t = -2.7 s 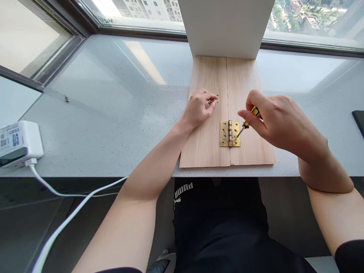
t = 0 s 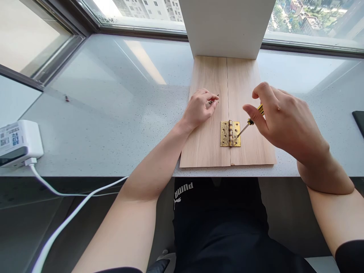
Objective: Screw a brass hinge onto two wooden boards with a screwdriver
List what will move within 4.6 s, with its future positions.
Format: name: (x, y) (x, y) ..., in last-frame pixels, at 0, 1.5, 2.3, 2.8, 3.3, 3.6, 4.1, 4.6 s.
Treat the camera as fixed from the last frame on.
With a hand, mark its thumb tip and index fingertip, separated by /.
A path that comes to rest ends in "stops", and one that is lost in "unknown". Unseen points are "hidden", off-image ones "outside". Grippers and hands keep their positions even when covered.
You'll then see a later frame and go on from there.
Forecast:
yellow and black screwdriver: (253, 119) (252, 118) (251, 121) (249, 125) (249, 122) (255, 116) (275, 102) (279, 101)
left hand: (215, 103)/(219, 102) (216, 103)/(219, 103) (216, 102)/(220, 102) (236, 138)/(238, 138) (237, 136)/(234, 141) (238, 136)/(236, 139) stops
right hand: (249, 107)/(250, 105) (247, 107)/(249, 105) (239, 117)/(243, 110) (252, 130)/(240, 122) (250, 121)/(248, 120) (257, 110)/(256, 112) (273, 94)/(279, 98) (282, 87)/(277, 96)

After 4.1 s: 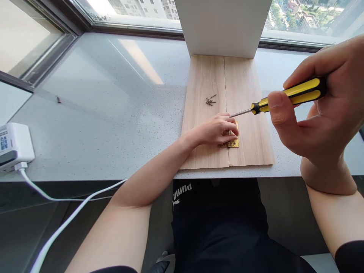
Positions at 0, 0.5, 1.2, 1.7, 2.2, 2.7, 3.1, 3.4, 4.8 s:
yellow and black screwdriver: (273, 102) (277, 101) (272, 98) (253, 120) (245, 128) (242, 132) (226, 143) hidden (237, 128)
left hand: (237, 137)/(234, 139) (237, 136)/(235, 137) (216, 103)/(218, 105) (205, 100)/(209, 98) (207, 100)/(210, 98) (206, 99)/(210, 98) (207, 97)/(210, 99) stops
right hand: (271, 94)/(277, 98) (281, 87)/(275, 96) (271, 92)/(283, 94) (251, 118)/(259, 119) (242, 127)/(248, 127) (241, 132)/(245, 134) (218, 150)/(225, 157) (210, 157)/(239, 158) (227, 130)/(238, 133)

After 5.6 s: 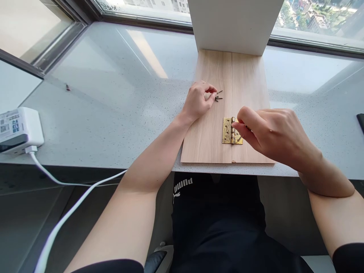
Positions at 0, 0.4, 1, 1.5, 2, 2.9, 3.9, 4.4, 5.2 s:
yellow and black screwdriver: (243, 130) (245, 127) (246, 127) hidden hidden hidden (253, 127) (253, 129) (254, 134)
left hand: (215, 94)/(215, 96) (215, 95)/(216, 95) (217, 93)/(215, 96) (221, 94)/(217, 94) (220, 93)/(220, 95) (220, 92)/(219, 94) (220, 91)/(222, 92) (219, 91)/(222, 92) (231, 116)/(235, 114)
right hand: (237, 123)/(245, 131) (240, 124)/(244, 129) (240, 118)/(242, 126) (222, 149)/(252, 150) (221, 124)/(250, 145) (220, 153)/(254, 151) (238, 123)/(252, 121) (248, 124)/(252, 126) (256, 133)/(251, 136)

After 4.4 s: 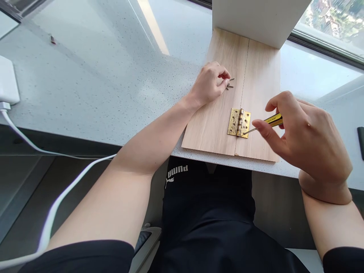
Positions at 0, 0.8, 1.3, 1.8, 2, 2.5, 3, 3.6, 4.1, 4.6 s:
yellow and black screwdriver: (266, 124) (267, 129) (265, 128) (265, 129) (262, 128) (265, 125) (264, 131) (270, 125) (265, 124) (261, 121)
left hand: (230, 79)/(232, 82) (238, 109)/(242, 106) (242, 136)/(246, 138) (238, 124)/(244, 129) (240, 118)/(244, 122) (238, 110)/(242, 112) (239, 111)/(242, 114) (240, 124)/(246, 125) (243, 135)/(245, 137) (243, 135)/(243, 136)
right hand: (262, 118)/(265, 120) (269, 128)/(263, 131) (268, 125)/(266, 132) (266, 125)/(266, 132) (267, 128)/(263, 131) (274, 119)/(265, 128) (271, 129)/(259, 130) (261, 120)/(271, 117) (261, 126)/(265, 131) (269, 126)/(261, 123)

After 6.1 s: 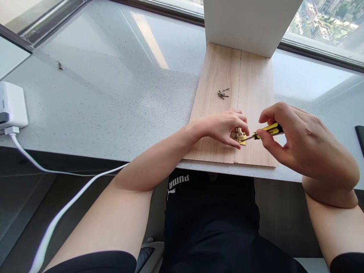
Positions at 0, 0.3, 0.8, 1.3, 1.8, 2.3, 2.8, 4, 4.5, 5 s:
yellow and black screwdriver: (262, 133) (261, 131) (265, 132) (265, 133) (264, 133) (264, 128) (264, 138) (281, 128) (275, 79) (258, 99)
small metal screw: (241, 142) (241, 142) (241, 142) (241, 142) (241, 142) (241, 142) (241, 142) (246, 138) (224, 93) hidden
left hand: (240, 147)/(245, 141) (240, 146)/(243, 142) (240, 146)/(245, 142) (240, 146)/(243, 143) (241, 145)/(242, 144) (240, 146)/(240, 143) (240, 147)/(241, 145) (247, 138)/(243, 141) (225, 94)/(227, 96) (219, 91)/(222, 92)
right hand: (263, 129)/(262, 133) (257, 133)/(267, 135) (265, 126)/(267, 133) (261, 128)/(267, 136) (258, 130)/(265, 133) (258, 122)/(269, 130) (264, 135)/(262, 139) (283, 129)/(281, 126) (276, 79)/(276, 82) (258, 104)/(262, 106)

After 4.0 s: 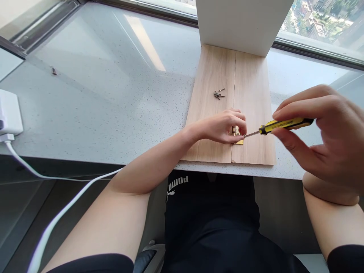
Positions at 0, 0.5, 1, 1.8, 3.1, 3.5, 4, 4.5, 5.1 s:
yellow and black screwdriver: (273, 127) (269, 78) (254, 98) (254, 102) (253, 92) stops
brass hinge: (235, 133) (235, 133) (235, 133) (235, 133) (245, 114) (242, 109) (236, 100) (242, 102) (243, 105)
small metal screw: (243, 137) (220, 94) hidden hidden hidden hidden hidden hidden hidden
left hand: (244, 138)/(240, 141) (221, 95)/(224, 96) (215, 91)/(218, 92) (233, 124)/(240, 112) (237, 132)/(247, 102) (241, 108)/(237, 85) (241, 100)/(236, 103) (243, 98)/(243, 104) (243, 106)/(242, 101)
right hand: (276, 127)/(273, 125) (270, 78)/(270, 81) (255, 104)/(258, 106) (252, 105)/(256, 104) (237, 111)/(238, 99) (240, 108)/(244, 92) (240, 109)/(235, 97) (236, 112)/(233, 97) (233, 115)/(241, 101)

